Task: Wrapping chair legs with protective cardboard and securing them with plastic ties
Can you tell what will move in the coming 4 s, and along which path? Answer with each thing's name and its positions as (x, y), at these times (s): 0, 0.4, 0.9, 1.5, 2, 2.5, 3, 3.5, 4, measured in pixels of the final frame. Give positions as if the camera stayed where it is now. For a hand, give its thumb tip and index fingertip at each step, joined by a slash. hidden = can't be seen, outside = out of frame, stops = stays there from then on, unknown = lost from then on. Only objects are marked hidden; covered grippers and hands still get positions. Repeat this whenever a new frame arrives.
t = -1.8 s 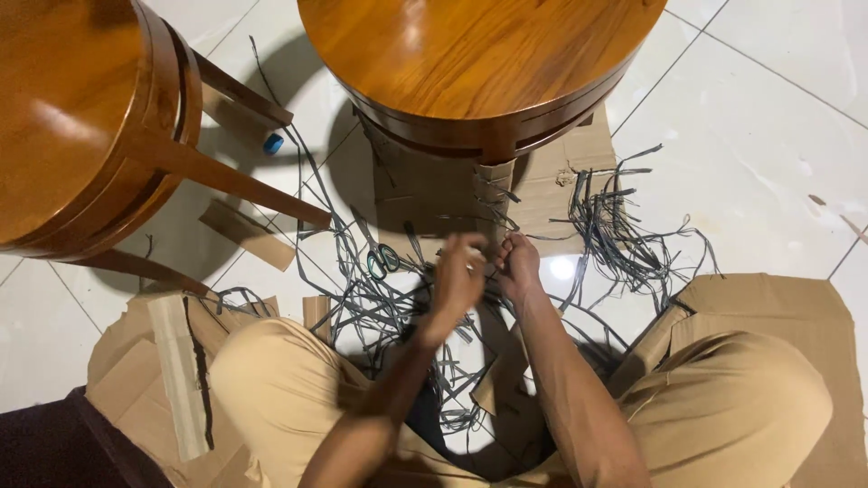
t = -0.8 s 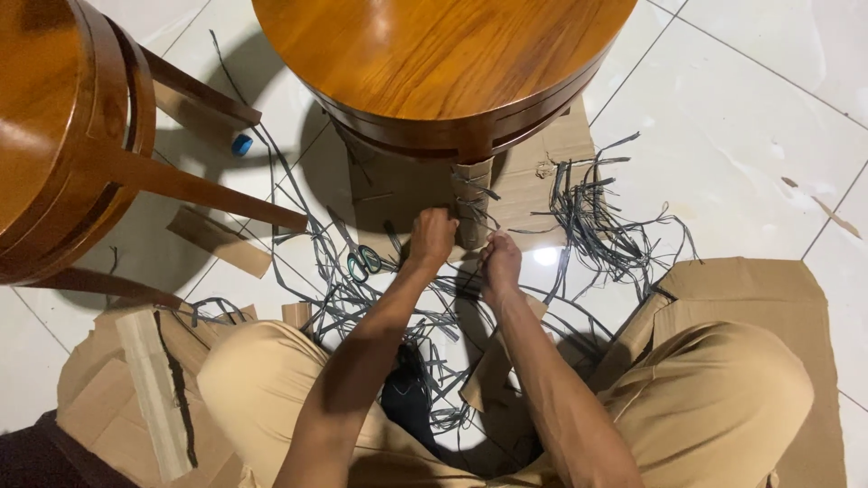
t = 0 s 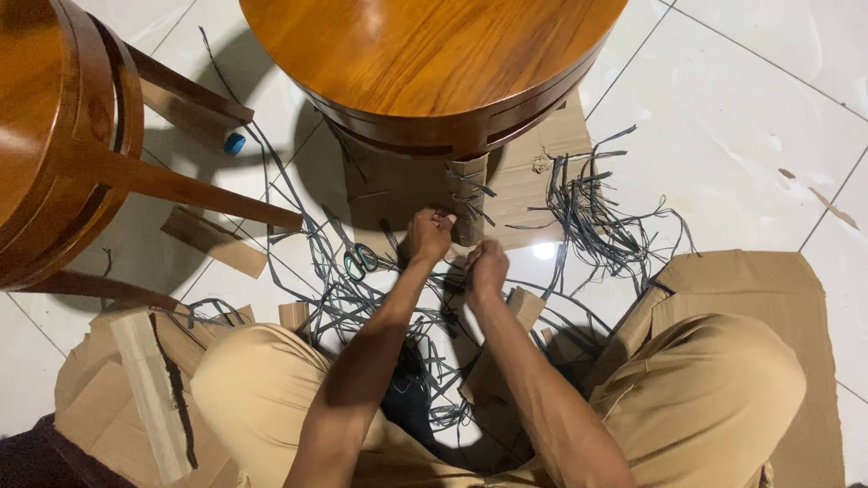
right hand: (483, 241)/(479, 247) (485, 238)/(485, 241) (496, 236)/(492, 236) (470, 255)/(466, 257) (466, 233)/(472, 232) (461, 238)/(471, 238) (466, 229)/(472, 228) stops

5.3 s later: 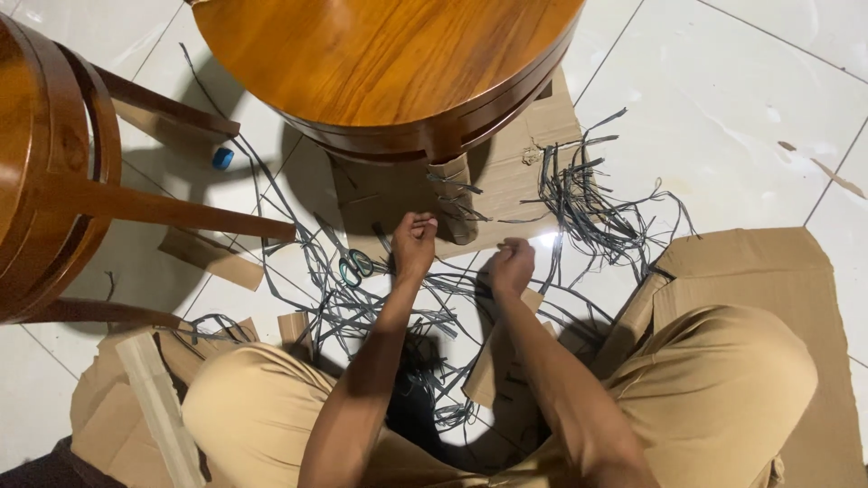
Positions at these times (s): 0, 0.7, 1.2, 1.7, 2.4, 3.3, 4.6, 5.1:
black plastic tie: (518, 221) (508, 209) (471, 223) (468, 233) (460, 271) (465, 272) (454, 261) (455, 253)
left hand: (435, 222)/(432, 216) (421, 245)/(423, 236) (437, 236)/(444, 233) (437, 253)/(432, 258) (436, 272)/(440, 272) (457, 275)/(460, 274) (441, 266)/(444, 258) (447, 253)/(449, 247)
right hand: (506, 247)/(505, 242) (505, 213)/(508, 216) (480, 214)/(477, 220) (488, 221)/(484, 226) (481, 270)/(479, 281) (486, 264)/(482, 267) (469, 258)/(466, 257) (464, 248)/(465, 252)

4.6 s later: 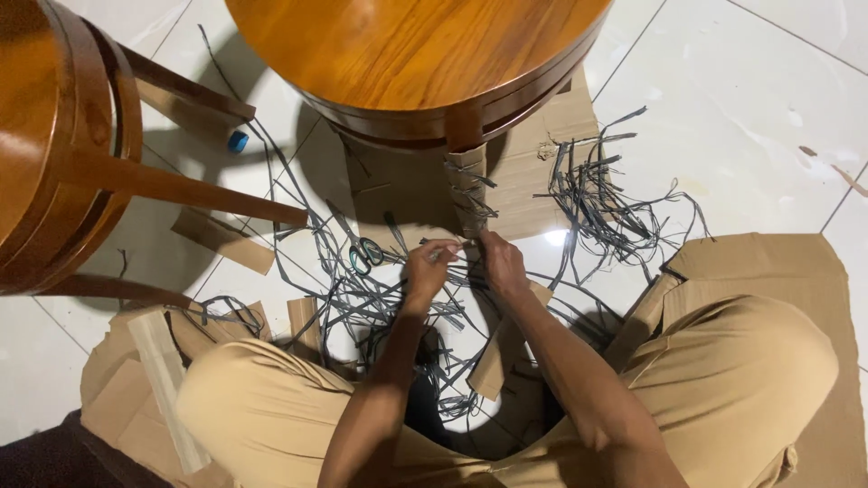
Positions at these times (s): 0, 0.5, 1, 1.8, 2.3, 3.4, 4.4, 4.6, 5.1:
left hand: (452, 250)/(455, 242) (457, 240)/(460, 235) (466, 234)/(465, 236) (465, 244)/(460, 251) (450, 238)/(442, 260) (435, 234)/(428, 236) (456, 238)/(458, 236) stops
right hand: (481, 243)/(478, 242) (476, 233)/(477, 238) (474, 236)/(473, 234) (477, 239)/(475, 239) (481, 243)/(475, 246) (497, 232)/(493, 233) (470, 253)/(463, 258) (462, 259)/(458, 263) (472, 242)/(474, 234)

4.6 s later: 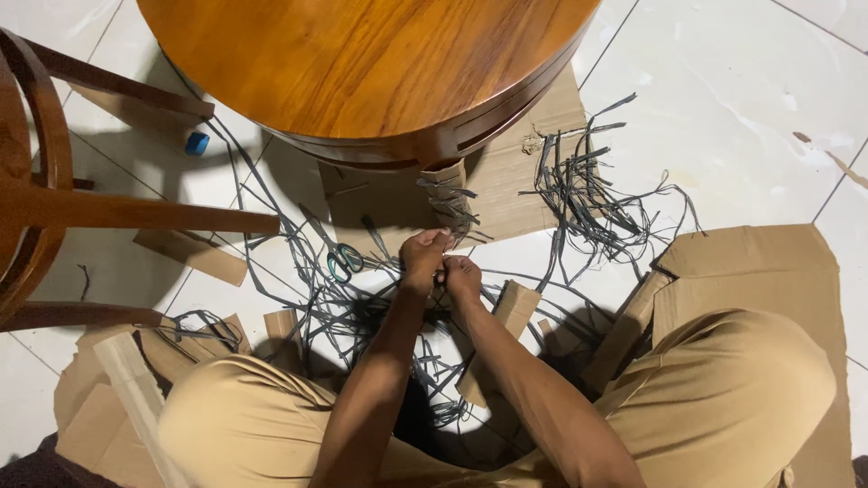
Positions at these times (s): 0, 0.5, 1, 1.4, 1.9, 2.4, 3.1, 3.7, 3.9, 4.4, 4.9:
round wooden stool with wrapped leg: (374, 79) (374, 79) (374, 79) (374, 79) (374, 79) (374, 79) (374, 79) (374, 79) (374, 79) (385, 75) (423, 82)
left hand: (445, 232)/(442, 233) (444, 236)/(444, 234) (443, 238)/(445, 236) (441, 240)/(441, 238) (448, 244)/(446, 236) (443, 239)/(444, 235) (444, 242)/(444, 235) (403, 224)/(391, 224) (327, 194)/(315, 197) (355, 148)/(287, 160) (310, 118)/(253, 102)
right hand: (448, 258)/(444, 262) (456, 243)/(457, 235) (453, 242)/(456, 252) (459, 239)/(458, 248) (454, 236)/(457, 241) (448, 247)/(448, 239) (452, 235)/(449, 235) (504, 216)/(504, 220) (553, 139)/(538, 148) (595, 31)/(537, 47) (581, 85)/(538, 75)

